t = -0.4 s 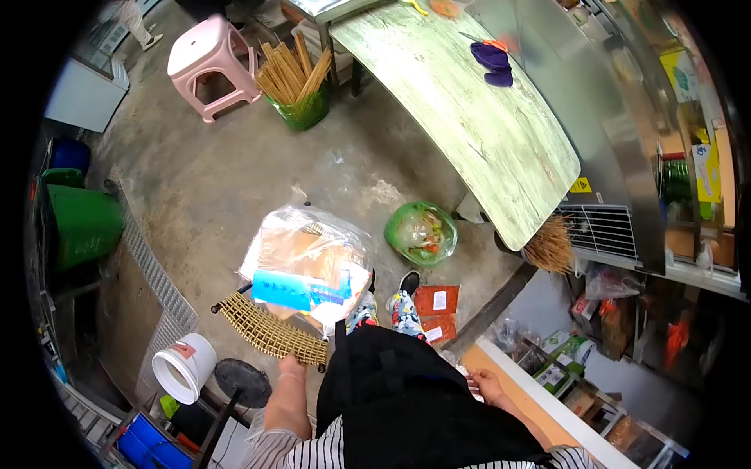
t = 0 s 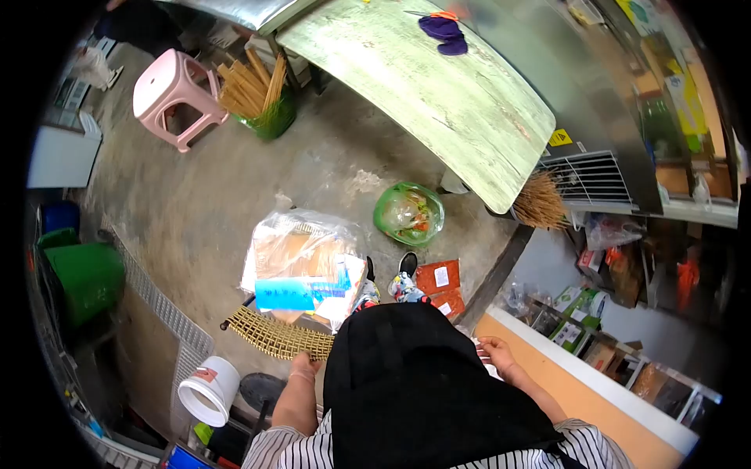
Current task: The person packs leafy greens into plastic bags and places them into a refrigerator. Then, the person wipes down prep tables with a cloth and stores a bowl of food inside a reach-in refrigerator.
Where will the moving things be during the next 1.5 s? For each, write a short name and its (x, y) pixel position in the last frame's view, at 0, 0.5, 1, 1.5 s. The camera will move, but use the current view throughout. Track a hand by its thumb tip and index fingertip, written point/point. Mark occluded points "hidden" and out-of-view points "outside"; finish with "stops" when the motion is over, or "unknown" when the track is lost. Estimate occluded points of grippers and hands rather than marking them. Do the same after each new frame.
left hand: (306, 350)/(308, 348) (309, 351)/(310, 350) (309, 355)/(308, 353) (331, 329)/(326, 323)
right hand: (482, 343)/(478, 340) (479, 332)/(476, 332) (479, 332)/(476, 329) (481, 274)/(476, 273)

